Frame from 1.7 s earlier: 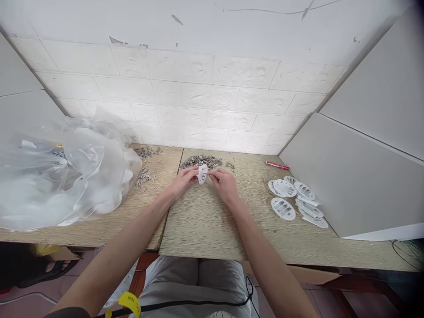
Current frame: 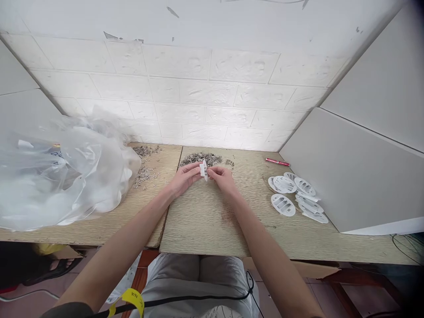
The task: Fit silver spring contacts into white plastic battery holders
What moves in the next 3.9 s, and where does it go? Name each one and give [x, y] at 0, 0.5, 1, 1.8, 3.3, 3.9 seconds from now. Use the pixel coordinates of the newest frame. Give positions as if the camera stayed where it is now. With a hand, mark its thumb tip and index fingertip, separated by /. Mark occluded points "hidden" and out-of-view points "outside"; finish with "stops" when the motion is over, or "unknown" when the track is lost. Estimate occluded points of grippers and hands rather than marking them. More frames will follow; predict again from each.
white round battery holder: [204, 170] [205, 175] [200, 173] [204, 175] [196, 216] [191, 217]
left hand: [201, 168]/[205, 164] [203, 173]/[201, 168] [199, 171]/[196, 168] [198, 166]/[200, 165] [195, 208]/[200, 213] [195, 210]/[199, 212]

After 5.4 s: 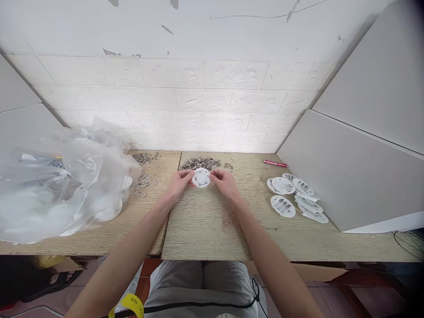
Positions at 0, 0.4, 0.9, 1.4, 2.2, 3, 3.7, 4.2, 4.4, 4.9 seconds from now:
white round battery holder: [201, 178] [201, 178] [201, 179] [202, 180] [204, 177] [202, 179] [203, 181] [203, 186] stops
white round battery holder: [283, 206] [283, 206] [274, 201] [220, 193] [207, 175] [209, 176] [205, 181] [209, 185] stops
left hand: [197, 172]/[197, 173] [197, 172]/[197, 171] [199, 173]/[198, 173] [199, 174]/[199, 174] [201, 174]/[202, 169] [200, 171]/[202, 172] [199, 170]/[207, 174] [202, 172]/[210, 179] stops
right hand: [210, 175]/[209, 177] [209, 176]/[208, 177] [261, 192]/[261, 191] [231, 201]/[229, 197] [212, 174]/[214, 174] [213, 172]/[215, 169] [210, 177]/[208, 172] stops

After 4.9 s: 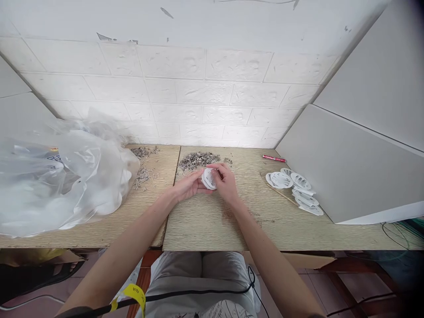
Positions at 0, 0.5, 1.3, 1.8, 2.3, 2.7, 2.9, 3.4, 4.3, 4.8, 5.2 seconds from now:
white round battery holder: [210, 178] [208, 179] [204, 179] [204, 178] [204, 178] [198, 177] hidden hidden hidden hidden hidden
few nested white battery holders: [282, 179] [282, 179] [282, 179] [282, 179] [257, 170] [205, 174] [202, 173] stops
left hand: [205, 169]/[212, 174] [205, 170]/[209, 173] [200, 165]/[212, 172] [199, 165]/[212, 173] [200, 165]/[212, 173] [198, 164]/[211, 168] [195, 163]/[209, 166] [190, 160]/[208, 163] [201, 164]/[205, 165] [204, 172]/[201, 165] [205, 172]/[203, 165]
right hand: [213, 170]/[206, 167] [213, 171]/[204, 168] [218, 167]/[210, 158] [279, 185]/[279, 173] [253, 181]/[248, 159] [198, 184]/[208, 177] [200, 179]/[201, 175] [203, 181]/[200, 178] [203, 180]/[198, 178] [219, 171]/[221, 160] [267, 180]/[268, 183]

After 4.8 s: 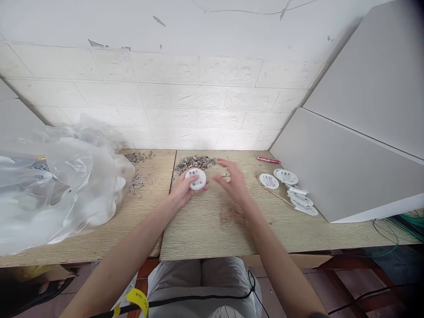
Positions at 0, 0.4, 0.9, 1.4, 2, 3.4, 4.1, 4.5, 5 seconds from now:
few nested white battery holders: [195, 178] [196, 180] [197, 179] [194, 181] hidden [206, 173] stops
white round battery holder: [269, 181] [265, 179] [210, 172] [199, 173] [197, 175] [210, 171] [210, 170] [211, 171] [210, 177]
left hand: [200, 176]/[198, 169] [202, 176]/[199, 170] [202, 176]/[199, 169] [198, 170]/[198, 166] [193, 167]/[198, 165] [202, 178]/[192, 163] [202, 174]/[200, 164] [203, 176]/[200, 164] [204, 177]/[197, 168]
right hand: [215, 175]/[217, 164] [263, 183]/[264, 186] [219, 170]/[216, 176] [200, 178]/[198, 177] [199, 182]/[194, 178] [203, 181]/[208, 172] [207, 176]/[209, 173] [207, 177]/[210, 173] [203, 183]/[206, 172]

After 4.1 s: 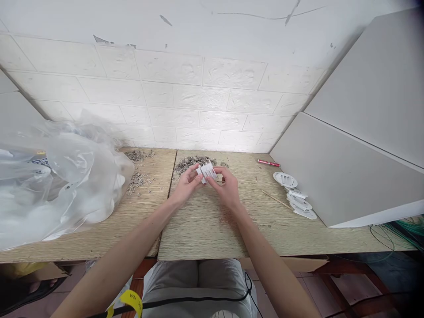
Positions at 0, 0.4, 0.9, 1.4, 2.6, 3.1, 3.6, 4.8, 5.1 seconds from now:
pair of white battery holders: [286, 180] [286, 180] [286, 180] [286, 180] [286, 180] [286, 180] [286, 180] [284, 173] [206, 186]
left hand: [203, 174]/[200, 164] [204, 177]/[201, 164] [205, 177]/[198, 168] [208, 180]/[199, 166] [206, 181]/[200, 165] [207, 182]/[202, 167] [206, 183]/[203, 168] [209, 180]/[208, 169] [197, 165]/[213, 173]
right hand: [208, 176]/[210, 173] [207, 177]/[210, 174] [203, 183]/[207, 173] [205, 182]/[208, 172] unknown

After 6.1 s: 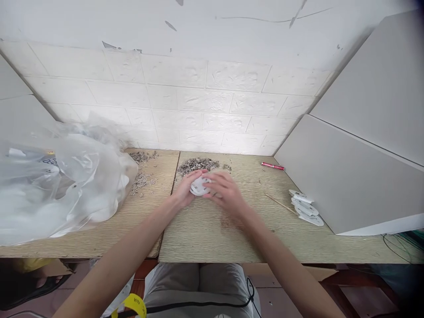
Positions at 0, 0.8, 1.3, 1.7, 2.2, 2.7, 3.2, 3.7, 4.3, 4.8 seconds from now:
pair of white battery holders: [200, 185] [205, 176] [202, 179] [191, 174] [203, 182] [210, 194] [205, 190] [203, 188] [200, 188] [202, 185]
bunch of white battery holders: [305, 208] [296, 195] [299, 197] [300, 194] [277, 163] [212, 164] [219, 175] [216, 182] [203, 180] [205, 177]
left hand: [203, 171]/[207, 170] [207, 178]/[205, 166] [204, 176]/[200, 163] [194, 174]/[195, 163] [200, 167]/[205, 166] [214, 187]/[218, 179] [204, 180]/[215, 176] [207, 181]/[209, 166] [203, 172]/[207, 170] [202, 171]/[202, 164]
right hand: [207, 191]/[206, 186] [287, 196]/[296, 191] [293, 197]/[298, 191] [294, 195]/[301, 187] [268, 164]/[274, 155] [209, 162]/[212, 158] [213, 178]/[215, 165] [215, 200]/[216, 168] [195, 183]/[198, 172] [205, 174]/[204, 171]

